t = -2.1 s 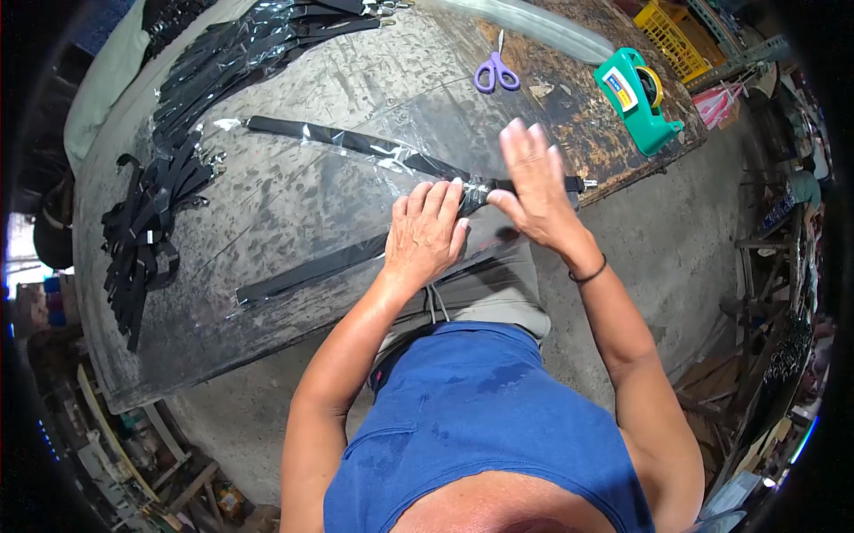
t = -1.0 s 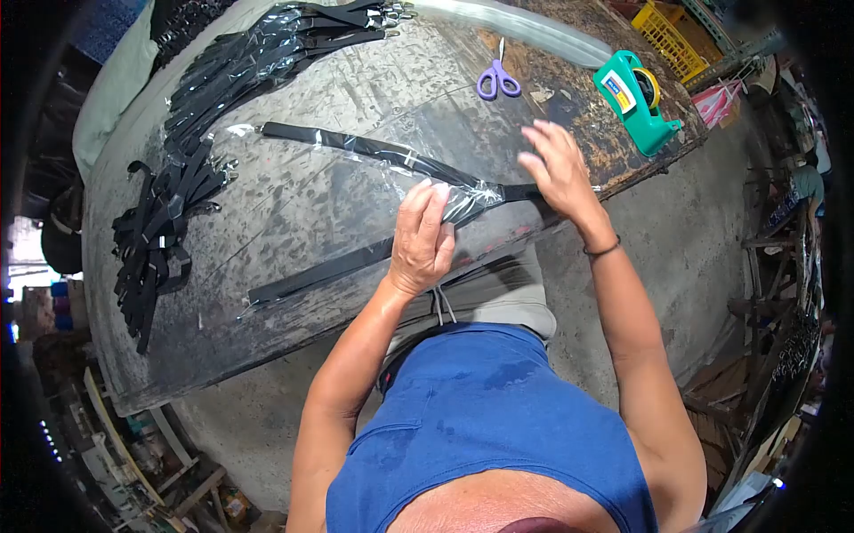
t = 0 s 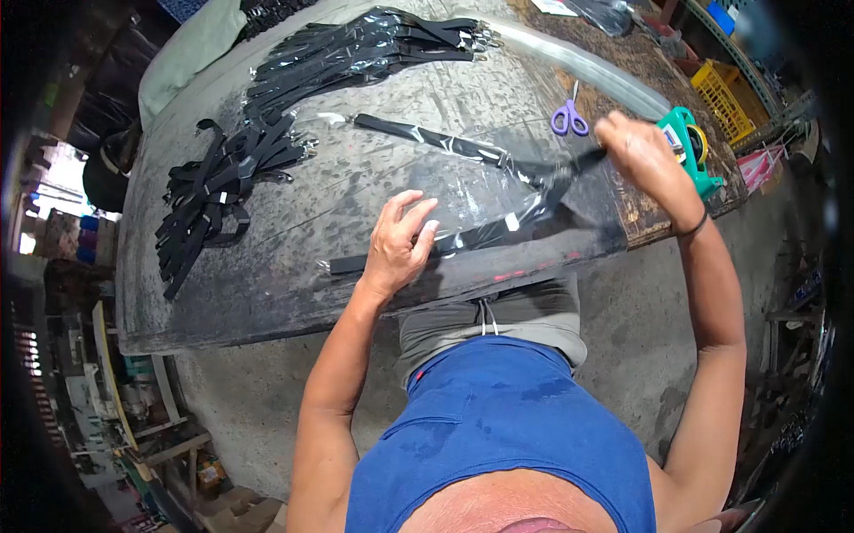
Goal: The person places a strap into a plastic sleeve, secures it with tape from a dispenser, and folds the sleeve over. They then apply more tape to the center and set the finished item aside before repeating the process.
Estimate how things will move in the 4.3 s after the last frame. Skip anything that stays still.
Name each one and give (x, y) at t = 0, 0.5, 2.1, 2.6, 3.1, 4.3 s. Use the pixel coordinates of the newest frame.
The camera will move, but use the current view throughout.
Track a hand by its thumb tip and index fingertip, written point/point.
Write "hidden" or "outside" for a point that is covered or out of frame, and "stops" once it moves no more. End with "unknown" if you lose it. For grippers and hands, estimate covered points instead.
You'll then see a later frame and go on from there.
black Y-shaped suspender strap in clear plastic sleeve: (539, 191) outside hidden hidden hidden (519, 200)
left hand: (431, 227)/(431, 203) (398, 231)/(393, 205) (498, 109)/(560, 90) unknown

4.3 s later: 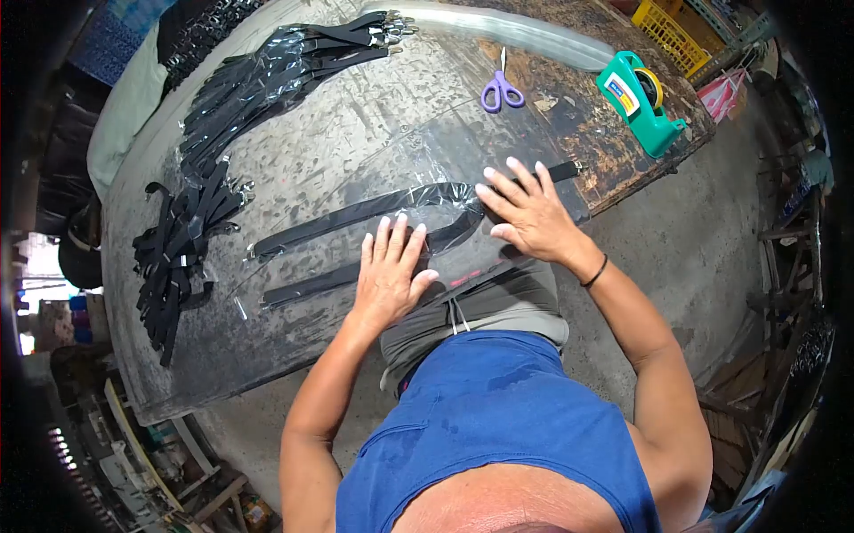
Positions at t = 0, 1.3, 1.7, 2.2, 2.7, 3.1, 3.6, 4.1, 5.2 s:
black Y-shaped suspender strap in clear plastic sleeve: (456, 200) (443, 196) (442, 219) (452, 215) (475, 200) (466, 201) (463, 198) (469, 198) (469, 207)
left hand: (435, 275)/(420, 226) (479, 263)/(457, 217) (382, 308)/(346, 278) (273, 352)/(238, 346) (259, 279)/(245, 259) (280, 255)/(267, 241) (301, 308)/(285, 289) (305, 309)/(289, 293) (302, 335)/(289, 325)
right hand: (493, 232)/(484, 189) (478, 245)/(470, 196) (480, 241)/(469, 194) (485, 234)/(472, 191) (536, 189)/(531, 158) (546, 192)/(537, 170) (545, 192)/(537, 174) (539, 193)/(536, 175) (546, 196)/(544, 177)

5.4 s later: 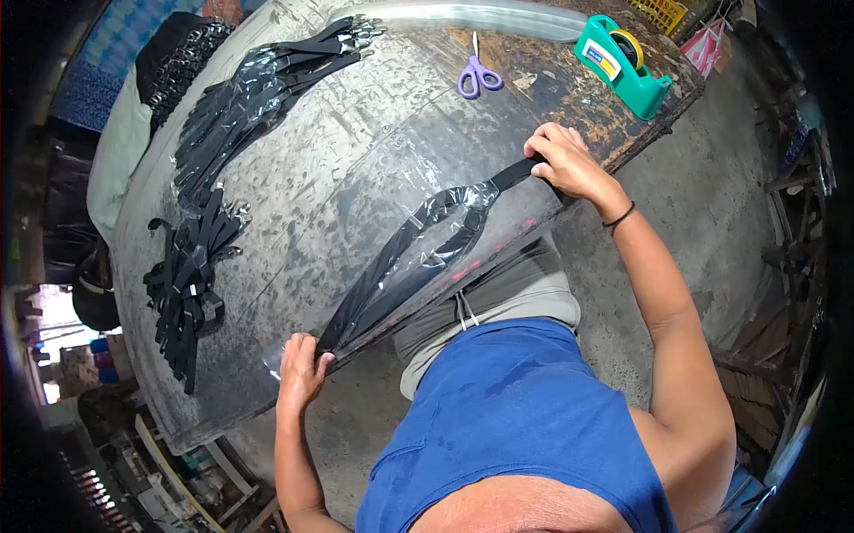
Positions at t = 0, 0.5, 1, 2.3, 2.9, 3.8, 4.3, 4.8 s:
black Y-shaped suspender strap in clear plastic sleeve: (462, 203) (464, 209) (440, 170) (452, 174) (456, 188) (425, 204) (425, 214) (425, 214)
left hand: (331, 360)/(317, 346) (322, 359)/(309, 348) (265, 293)/(257, 271) (427, 191)/(411, 148) (469, 198)/(444, 158) (332, 349)/(297, 332) (287, 380)/(264, 377) (296, 380)/(259, 382)
right hand: (539, 173)/(534, 154) (539, 170)/(537, 153) (534, 112)/(508, 90) (497, 159)/(483, 135) (493, 204)/(478, 166) (454, 251)/(433, 209) (445, 260)/(415, 225) unknown

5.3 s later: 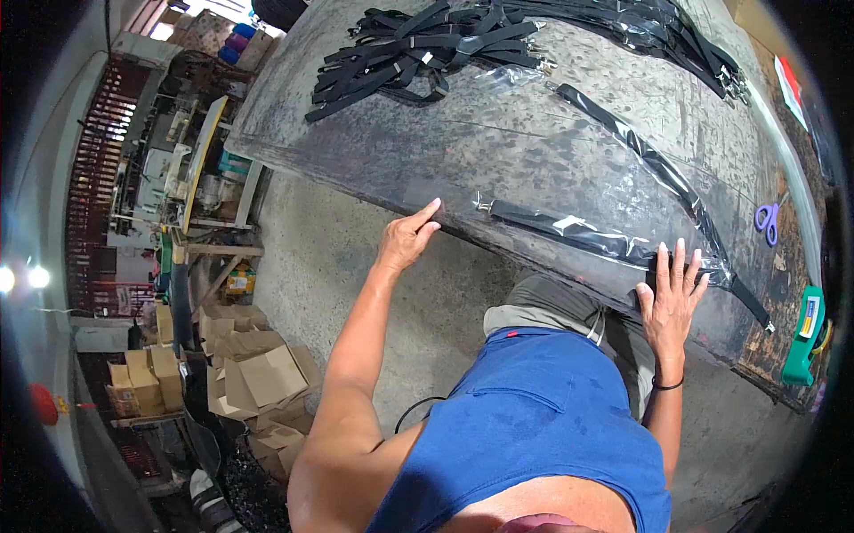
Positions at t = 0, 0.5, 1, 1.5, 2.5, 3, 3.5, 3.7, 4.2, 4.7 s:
left hand: (438, 223)/(436, 198) (466, 219)/(470, 196) (460, 216)/(446, 195) (428, 183)/(403, 189) (540, 261)/(538, 222) (543, 263)/(541, 219) (549, 264)/(545, 217) (548, 264)/(545, 217) (545, 259)/(543, 216) (543, 256)/(539, 213)

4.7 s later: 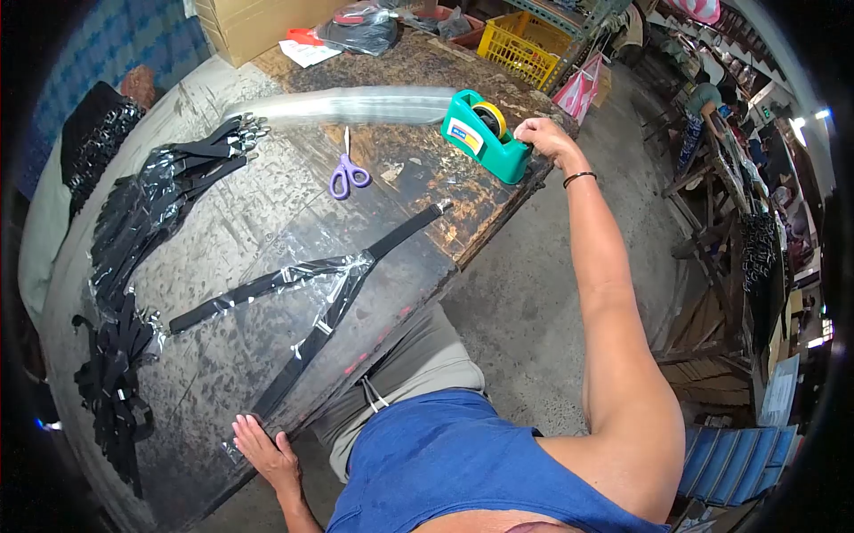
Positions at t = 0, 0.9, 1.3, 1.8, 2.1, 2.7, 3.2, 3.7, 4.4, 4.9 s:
piece of clear tape: hidden (532, 146) (480, 238) (439, 344) (438, 344) (439, 341) (440, 348) (449, 348) (268, 404) (249, 418)
right hand: (515, 135)/(513, 138) (530, 147)/(535, 135) (488, 245)/(485, 232) (447, 348)/(444, 333) (446, 347)/(447, 332) (446, 347)/(440, 340) (448, 348)/(443, 331) (449, 348)/(455, 351) (281, 396)/(284, 386) (255, 414)/(257, 405)

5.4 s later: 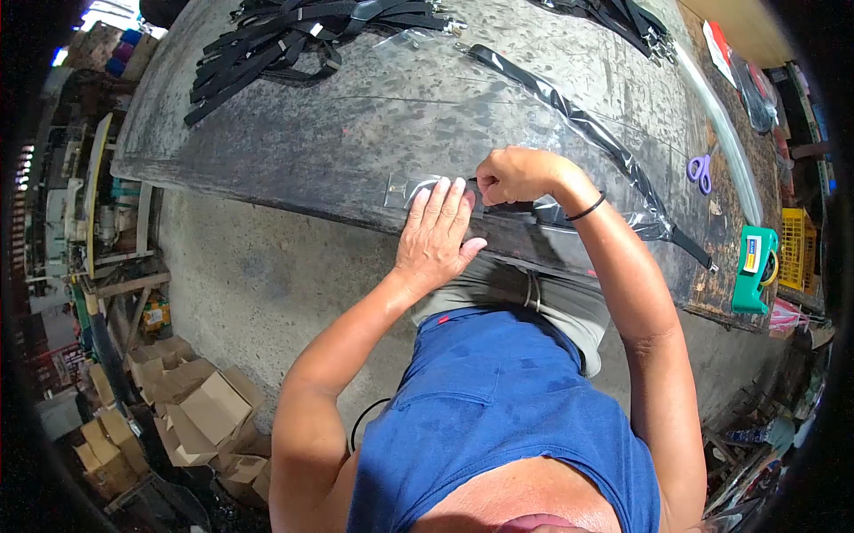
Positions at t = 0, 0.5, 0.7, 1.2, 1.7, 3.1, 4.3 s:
left hand: (479, 244)/(466, 194) (478, 244)/(467, 194) (480, 244)/(468, 193) (479, 243)/(470, 192) (527, 210)/(525, 151) (471, 65)/(448, 58) (423, 15)/(417, 23)
right hand: (490, 200)/(492, 194) (489, 195)/(498, 176) (505, 182)/(512, 143) (491, 243)/(507, 166) (657, 249)/(685, 229) (681, 260)/(698, 233) unknown

